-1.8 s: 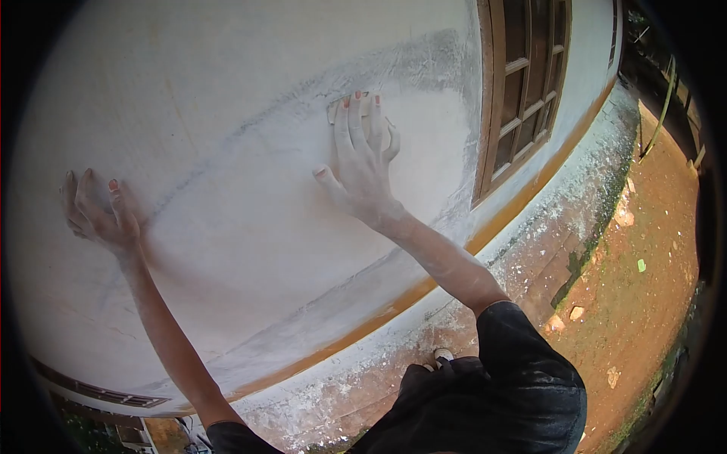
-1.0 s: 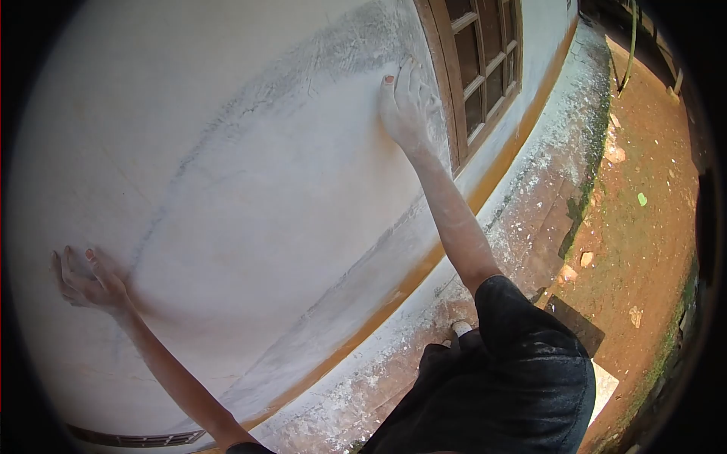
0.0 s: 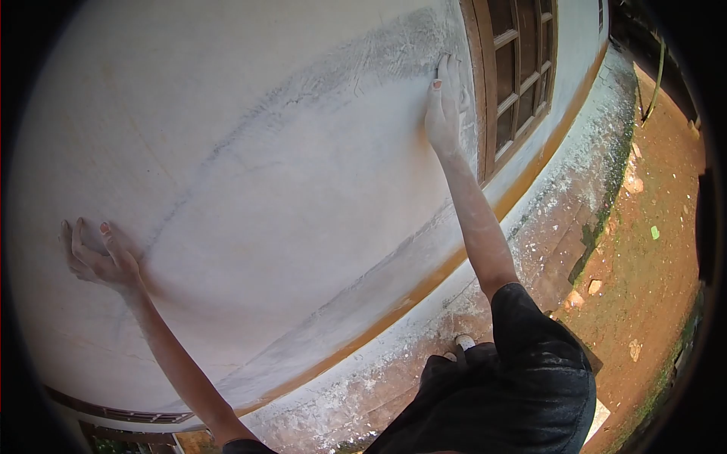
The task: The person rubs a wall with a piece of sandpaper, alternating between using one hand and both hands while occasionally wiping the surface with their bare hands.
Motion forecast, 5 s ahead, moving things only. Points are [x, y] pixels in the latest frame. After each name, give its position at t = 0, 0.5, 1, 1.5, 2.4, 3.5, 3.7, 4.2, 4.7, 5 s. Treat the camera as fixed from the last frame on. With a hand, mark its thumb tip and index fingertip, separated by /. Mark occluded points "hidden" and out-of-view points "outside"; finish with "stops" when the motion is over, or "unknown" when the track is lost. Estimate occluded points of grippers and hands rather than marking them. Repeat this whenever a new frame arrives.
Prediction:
small piece of sandpaper: [444, 66] [420, 61] [296, 122] [268, 151] [303, 90] [241, 165] [251, 158] [378, 248] [546, 275] [577, 280]
left hand: [101, 222]/[79, 215] [101, 221]/[78, 217] [102, 220]/[76, 217] [99, 223]/[77, 218] [105, 216]/[75, 215] [106, 216]/[76, 214] [104, 218]/[76, 215] [106, 215]/[61, 209] [487, 171]/[473, 133] [469, 68]/[448, 19]
right hand: [431, 85]/[446, 61] [363, 96]/[393, 52] [298, 175]/[312, 105] [286, 185]/[295, 117] [280, 129]/[311, 70] [245, 199]/[259, 147] [254, 193]/[244, 162] [383, 253]/[374, 246] [551, 277]/[549, 270] [578, 278]/[574, 277]

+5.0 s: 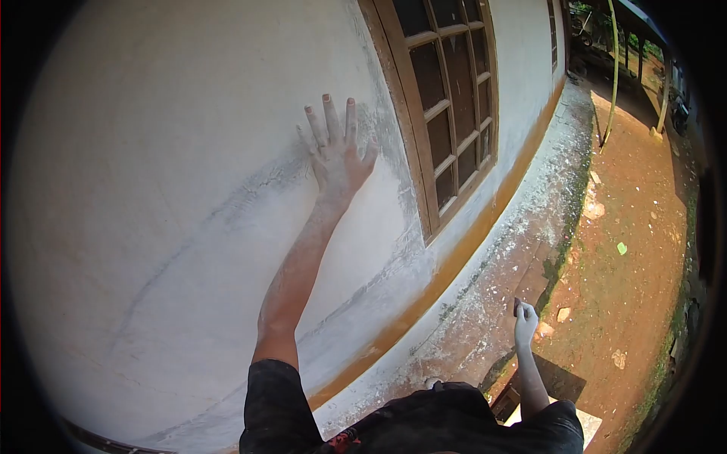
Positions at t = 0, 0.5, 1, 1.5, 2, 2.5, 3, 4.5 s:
small piece of sandpaper: [518, 306] [468, 246] [368, 133] [370, 108] [368, 106] [376, 142] [401, 191] [390, 200]
left hand: [383, 154]/[367, 119] [347, 230]/[346, 198] [142, 280]/[118, 266] [149, 281]/[122, 266] [150, 281]/[123, 267] [149, 283]/[124, 269] [152, 283]/[127, 269] [153, 287]/[128, 272]
right hand: [518, 304]/[515, 304] [471, 248]/[469, 241] [356, 150]/[367, 127] [350, 139]/[372, 111] [341, 128]/[368, 105] [368, 156]/[382, 129] [392, 200]/[401, 185] [373, 210]/[391, 198]

